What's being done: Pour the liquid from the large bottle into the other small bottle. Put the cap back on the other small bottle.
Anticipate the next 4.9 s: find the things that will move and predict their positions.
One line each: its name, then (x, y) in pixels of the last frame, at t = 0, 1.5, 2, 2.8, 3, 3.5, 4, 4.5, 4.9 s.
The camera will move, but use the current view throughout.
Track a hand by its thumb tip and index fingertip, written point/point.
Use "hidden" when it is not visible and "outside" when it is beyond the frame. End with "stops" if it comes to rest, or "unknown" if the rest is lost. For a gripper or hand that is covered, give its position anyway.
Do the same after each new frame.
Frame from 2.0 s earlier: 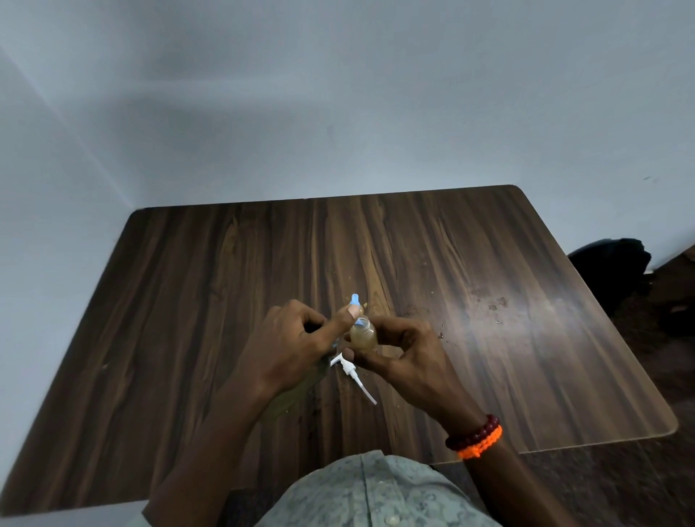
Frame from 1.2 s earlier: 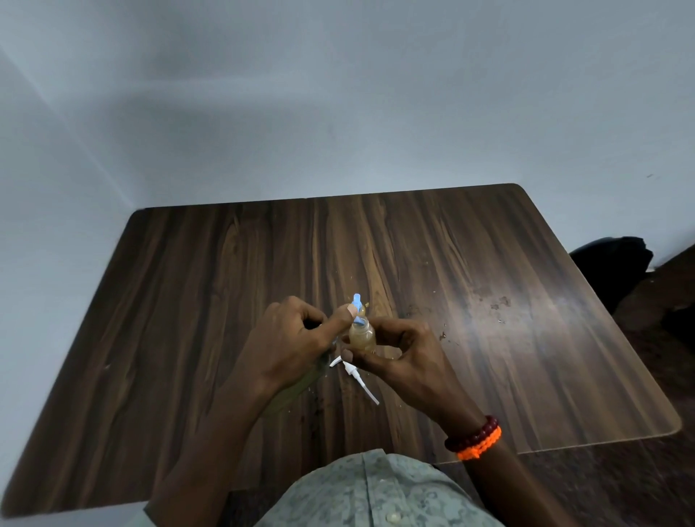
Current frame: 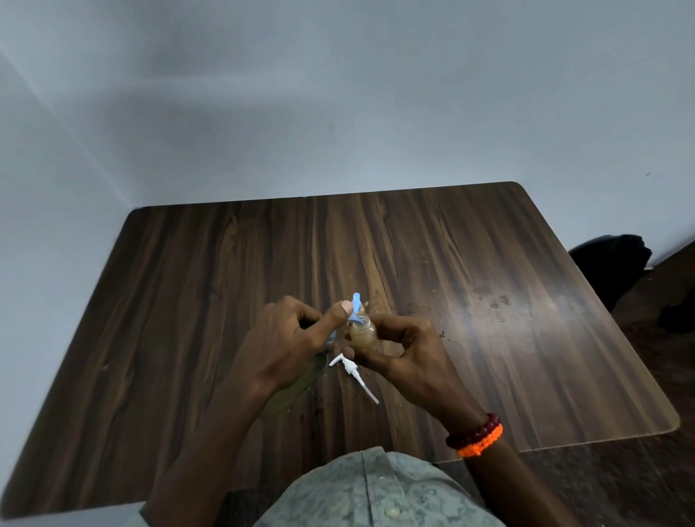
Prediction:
large clear bottle with blue pump: (303, 367) (303, 363) (306, 363) (312, 341) (294, 325) (293, 327) (295, 334) stops
small clear bottle of amber liquid: (364, 334) (362, 334) (365, 333) (375, 327) (385, 325) (401, 325) (402, 329) (426, 326) (445, 328)
left hand: (348, 305)/(326, 351) (345, 303)/(334, 344) (356, 305)/(335, 344) (334, 342)/(329, 335) (309, 321)/(304, 322) (310, 320)/(301, 321) (326, 345)/(276, 322) (358, 347)/(342, 369) (355, 359)/(340, 366)
right hand: (350, 347)/(349, 323) (349, 347)/(349, 323) (351, 346)/(350, 320) (363, 340)/(364, 317) (372, 340)/(372, 316) (386, 337)/(389, 313) (387, 342)/(389, 318) (415, 341)/(413, 317) (436, 345)/(433, 319)

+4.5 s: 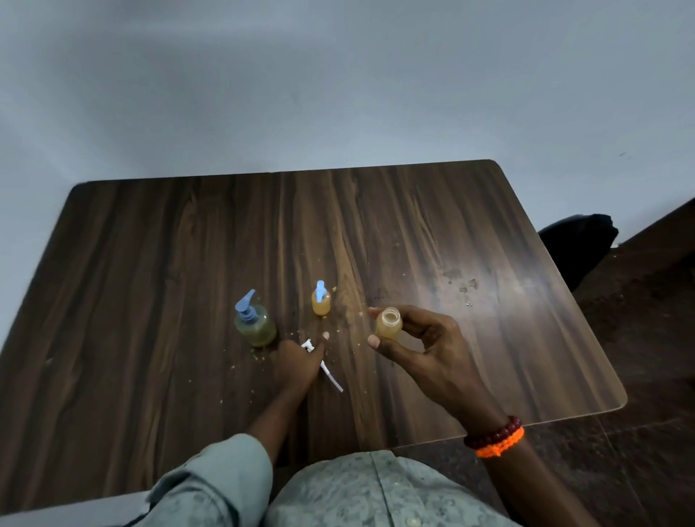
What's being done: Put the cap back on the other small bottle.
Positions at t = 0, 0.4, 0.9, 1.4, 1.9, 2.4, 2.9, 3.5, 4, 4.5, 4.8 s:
small clear bottle of amber liquid: (389, 324) (409, 325) (414, 335) (416, 336) (421, 332) (424, 329) (422, 318) (419, 314) (420, 312) (430, 312) (415, 318)
white pump cap with tube: (318, 359) (323, 363) (374, 295) (459, 301) (472, 319) (461, 314) (479, 308) (481, 302) (465, 296) (466, 292) (460, 308)
left hand: (326, 336)/(310, 358) (323, 348)/(309, 354) (348, 287)/(342, 277) (425, 299)/(421, 282) (445, 318)/(443, 298) (432, 326)/(431, 295) (452, 310)/(437, 283) (452, 307)/(436, 272) (450, 299)/(431, 271) (440, 303)/(407, 261) (463, 307)/(428, 266)
right hand: (376, 340)/(376, 313) (399, 343)/(397, 315) (406, 353)/(401, 326) (408, 353)/(401, 323) (413, 346)/(404, 316) (417, 339)/(407, 311) (413, 329)/(404, 299) (408, 326)/(400, 299) (410, 322)/(402, 296) (418, 316)/(412, 289) (410, 325)/(401, 293)

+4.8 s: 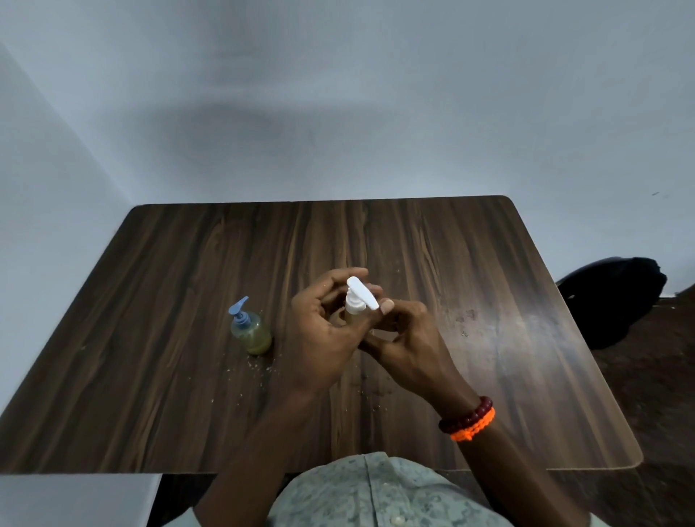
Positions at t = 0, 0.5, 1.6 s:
small clear bottle of amber liquid: (357, 321) (371, 318) (370, 314)
white pump cap with tube: (357, 298) (367, 291) (368, 286)
left hand: (388, 308)/(365, 271) (380, 308)/(371, 273) (370, 300)/(374, 278)

